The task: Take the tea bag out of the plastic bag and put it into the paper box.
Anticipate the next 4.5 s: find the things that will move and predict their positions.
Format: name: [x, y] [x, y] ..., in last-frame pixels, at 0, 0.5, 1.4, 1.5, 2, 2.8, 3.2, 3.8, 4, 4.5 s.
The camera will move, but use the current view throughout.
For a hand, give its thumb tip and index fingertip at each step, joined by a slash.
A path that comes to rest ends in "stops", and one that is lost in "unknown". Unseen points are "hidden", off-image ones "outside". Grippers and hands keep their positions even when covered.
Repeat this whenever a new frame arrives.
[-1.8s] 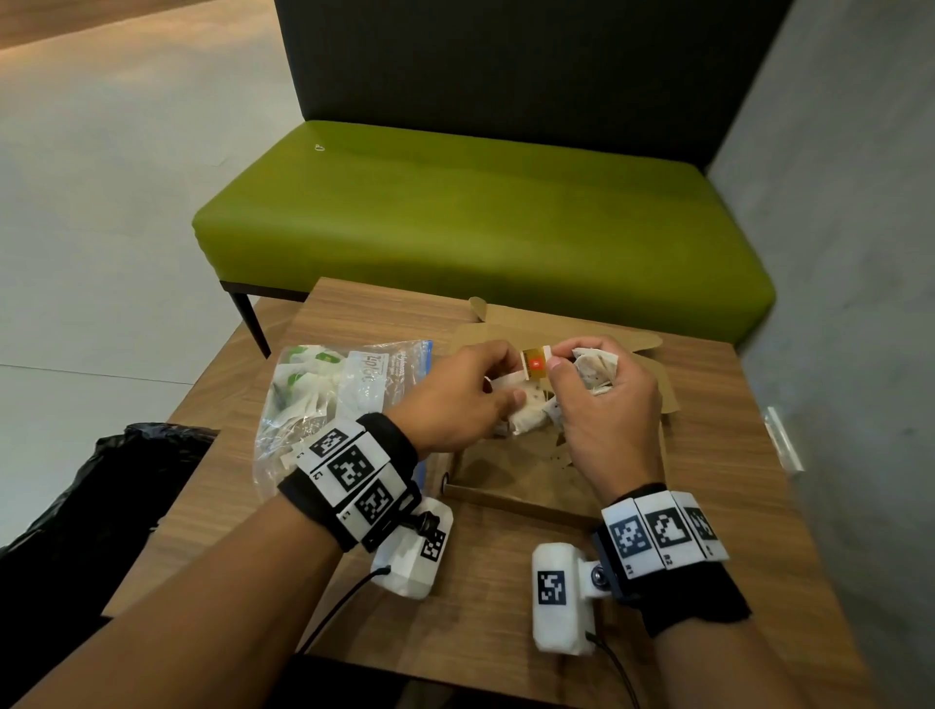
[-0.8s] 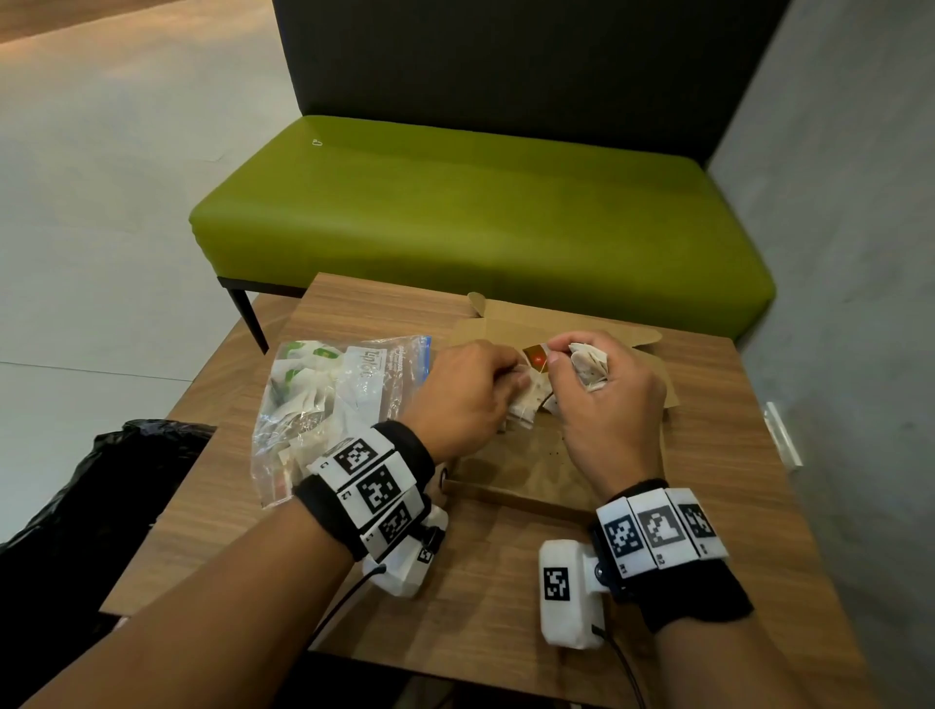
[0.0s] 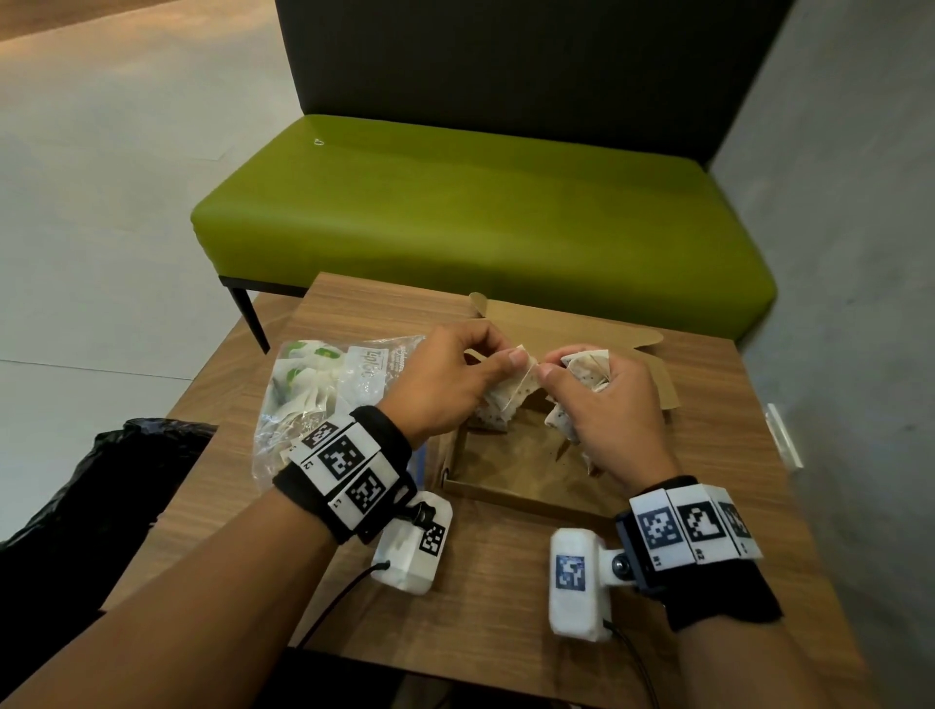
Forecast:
bunch of white tea bags: [583, 376] [568, 384] [560, 404] [552, 404] [539, 411] [533, 415] [570, 424] [588, 402] [596, 400] [637, 406]
tea bag with orange tag: [507, 392] [497, 409] [509, 393] [504, 398] [498, 417] [490, 413] [490, 412] [489, 425] stops
left hand: [526, 352]/[514, 365] [514, 343]/[527, 365] [517, 374]/[506, 370] [520, 384]/[508, 372] [496, 391]/[502, 387] [485, 374]/[490, 349] [483, 389]/[462, 361] [552, 349]/[517, 349] [610, 411]/[577, 390] [588, 366]/[588, 361]
right hand: [541, 362]/[545, 366] [524, 358]/[530, 372] [508, 407]/[516, 397] [504, 410]/[514, 409] [500, 424]/[510, 418] [497, 415]/[511, 414] [565, 349]/[551, 386] [625, 330]/[564, 363] [622, 335]/[559, 371] [640, 344]/[631, 371]

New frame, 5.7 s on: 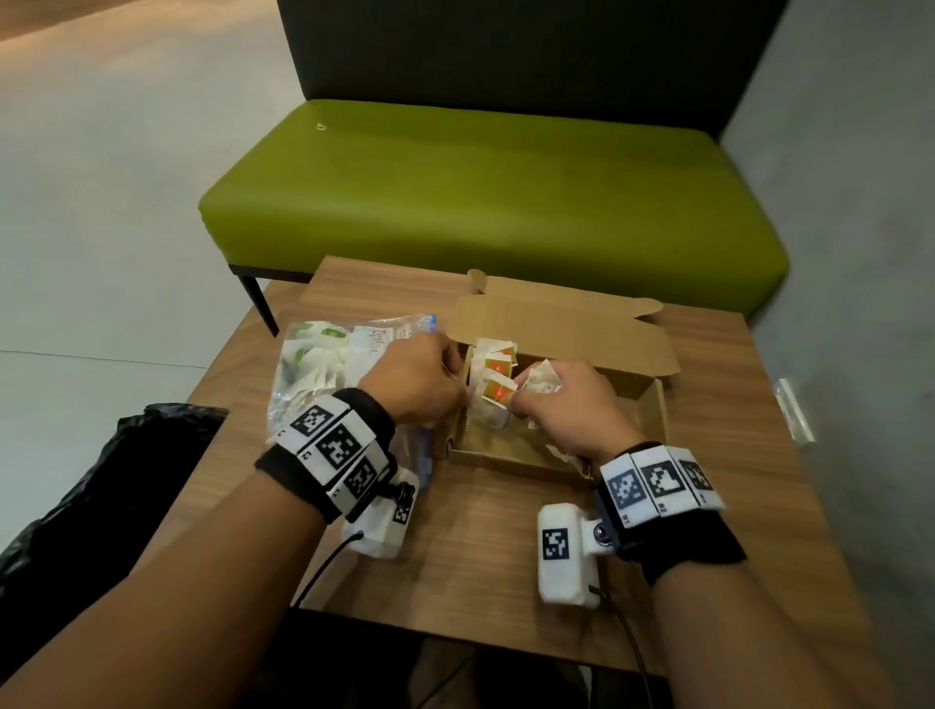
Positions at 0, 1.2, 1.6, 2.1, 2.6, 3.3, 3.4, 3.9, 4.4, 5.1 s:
bunch of white tea bags: [542, 380] [570, 371] [566, 379] [567, 385] [578, 357] [530, 371] [525, 370] [524, 365] [536, 367] [520, 379]
tea bag with orange tag: hidden hidden hidden [550, 338] [526, 311] [483, 400] [477, 401] [473, 384] [484, 382] [476, 396]
left hand: [467, 389]/[461, 376] [494, 340]/[475, 348] [570, 356]/[549, 342] [537, 316]/[534, 327] [500, 305]/[512, 284] [461, 375]/[454, 371] [463, 375]/[457, 376] [492, 371]/[487, 337] [489, 357]/[485, 356] [464, 375]/[458, 375]
right hand: [507, 396]/[511, 395] [598, 305]/[548, 349] [602, 302]/[524, 354] [566, 314]/[525, 353] [543, 318]/[538, 332] [498, 380]/[501, 382] [492, 379]/[496, 376] [494, 371]/[496, 370] [500, 378]/[503, 372] [489, 395]/[496, 396]

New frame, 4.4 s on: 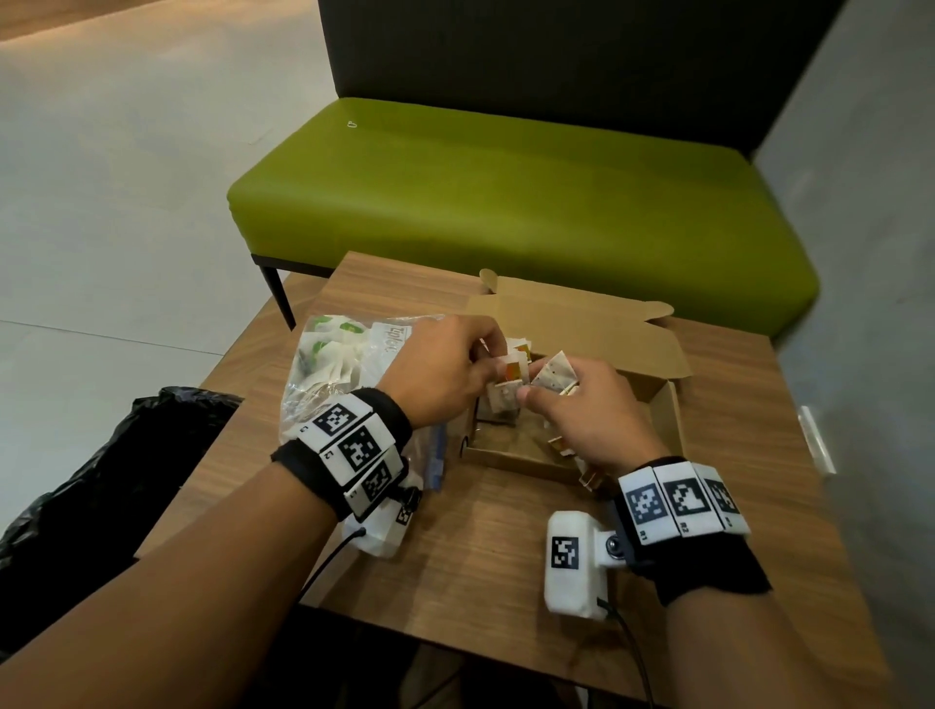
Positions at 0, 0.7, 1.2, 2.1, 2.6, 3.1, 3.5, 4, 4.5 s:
bunch of white tea bags: [555, 376] [537, 387] [585, 359] [617, 382] [566, 370] [568, 385] [571, 381] [574, 371] [553, 368]
tea bag with orange tag: hidden hidden hidden [545, 349] [534, 335] [535, 331] [536, 331] [534, 331] [518, 338]
left hand: [507, 363]/[503, 362] [480, 379]/[475, 379] [531, 339]/[506, 347] [538, 341]/[558, 327] [529, 331]/[524, 315] [515, 310]/[522, 313] [519, 313]/[518, 320] [524, 320]/[524, 317] [514, 331]/[518, 308]
right hand: [517, 385]/[520, 379] [505, 401]/[511, 403] [583, 316]/[560, 341] [615, 338]/[605, 356] [540, 341]/[532, 346] [545, 345]/[541, 341] [543, 342]/[543, 336] [545, 344]/[551, 343] [501, 368]/[528, 347]

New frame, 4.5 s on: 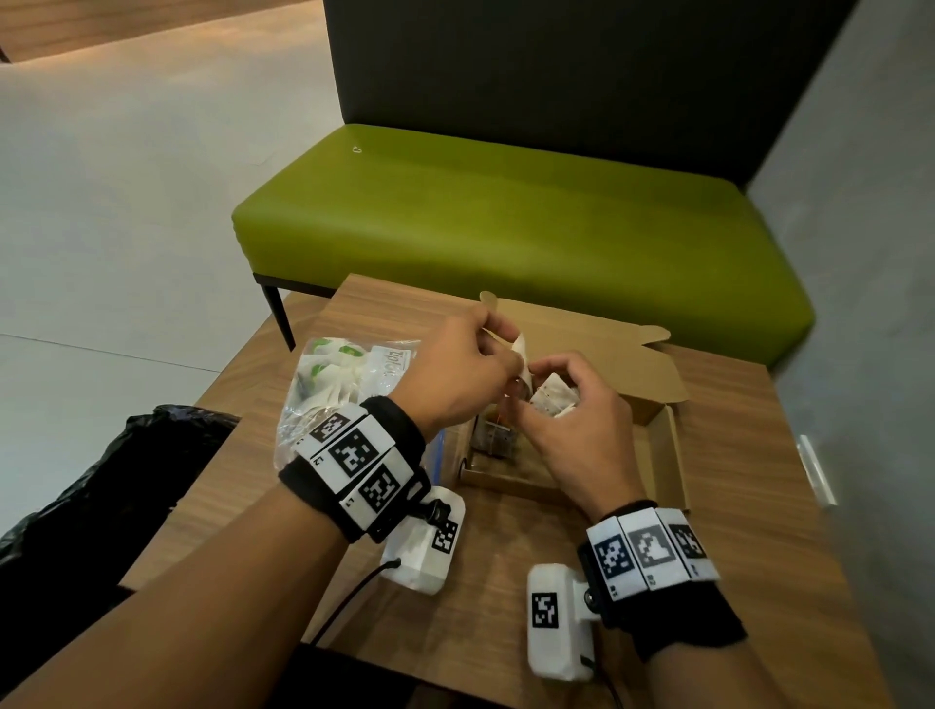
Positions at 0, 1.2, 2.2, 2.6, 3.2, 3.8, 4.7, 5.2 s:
bunch of white tea bags: [552, 396] [550, 429] [563, 413] [537, 446] [519, 436] [568, 411] [583, 417] [545, 432]
tea bag with orange tag: [517, 365] [500, 432] [498, 439] [498, 439] [493, 430] [494, 437] [494, 437] hidden
tea bag with orange tag: hidden hidden hidden hidden hidden hidden [535, 351] [494, 442]
left hand: [513, 358]/[517, 336] [470, 406]/[465, 394] [506, 380]/[487, 368] [481, 412]/[469, 397] [477, 411]/[469, 398] [549, 366]/[529, 371] [522, 348]/[509, 347] [487, 387]/[472, 393]
right hand: [500, 395]/[527, 375] [516, 433]/[514, 438] [563, 351]/[545, 396] [496, 464]/[517, 455] [476, 450]/[505, 442] [614, 334]/[539, 390] [566, 351]/[546, 360] [500, 432]/[508, 438]

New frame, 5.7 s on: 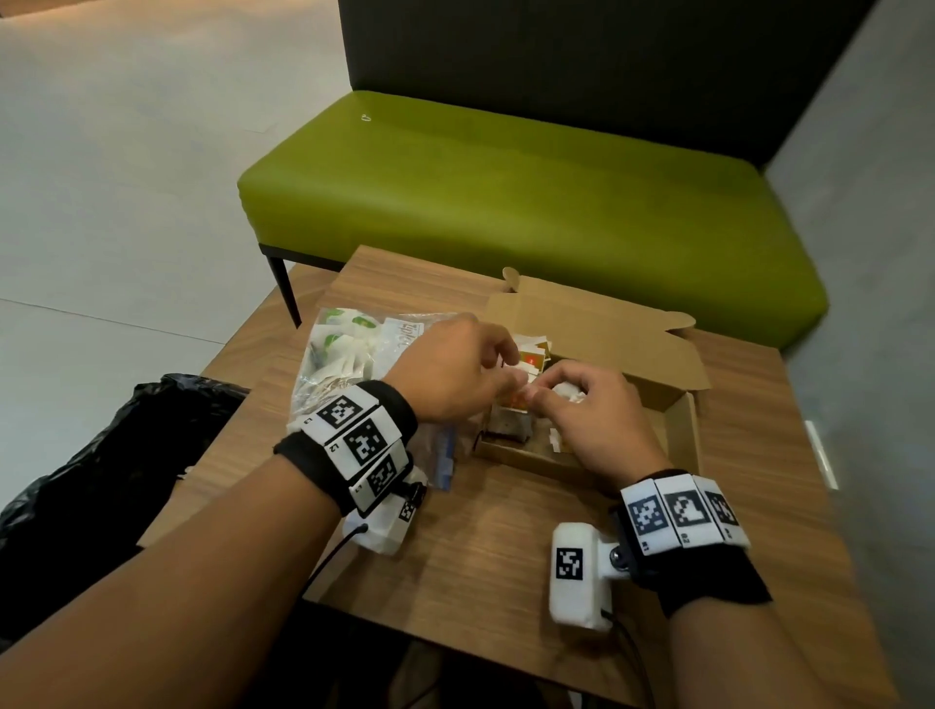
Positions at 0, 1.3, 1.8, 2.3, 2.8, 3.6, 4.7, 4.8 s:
bunch of white tea bags: [565, 395] [577, 398] [573, 401] [609, 406] [644, 419] hidden [586, 427] [589, 425]
tea bag with orange tag: hidden hidden hidden [540, 340] [540, 337] [551, 366] [562, 316] [568, 314]
left hand: [529, 371]/[516, 364] [565, 361]/[542, 367] [559, 362]/[553, 374] [531, 306]/[533, 322] [530, 304]/[531, 314] [578, 332]/[559, 336] [541, 316]/[555, 298] [542, 318]/[553, 307]
right hand: [525, 385]/[529, 396] [617, 312]/[548, 362] [602, 309]/[539, 347] [576, 372]/[576, 361] [628, 398]/[629, 363] [551, 345]/[556, 345] [567, 342]/[562, 346] [571, 339]/[568, 343]

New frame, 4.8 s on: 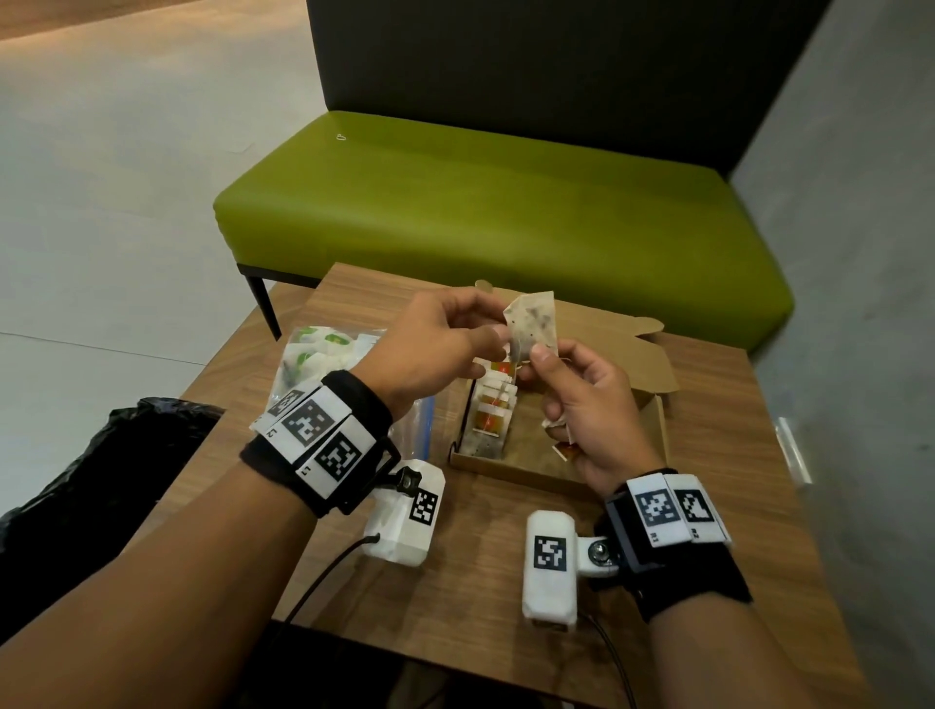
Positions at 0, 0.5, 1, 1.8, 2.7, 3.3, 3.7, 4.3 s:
bunch of white tea bags: [557, 431] [545, 453] [549, 442] [554, 425] [558, 436] hidden hidden hidden
tea bag with orange tag: [532, 325] [516, 334] [503, 319] [507, 359] [508, 370] [480, 431] [474, 432] [482, 440]
left hand: [507, 329]/[517, 318] [511, 314]/[504, 322] [489, 288]/[490, 313] [516, 334]/[516, 351] [509, 361]/[511, 356] [487, 415]/[482, 411] [468, 408]/[470, 405] [480, 418]/[481, 410]
right hand: [536, 348]/[533, 352] [500, 370]/[497, 352] [495, 381]/[484, 393] [522, 347]/[531, 350] [534, 355]/[535, 362] [514, 410]/[508, 405] [478, 445]/[496, 440] [483, 452]/[508, 453]

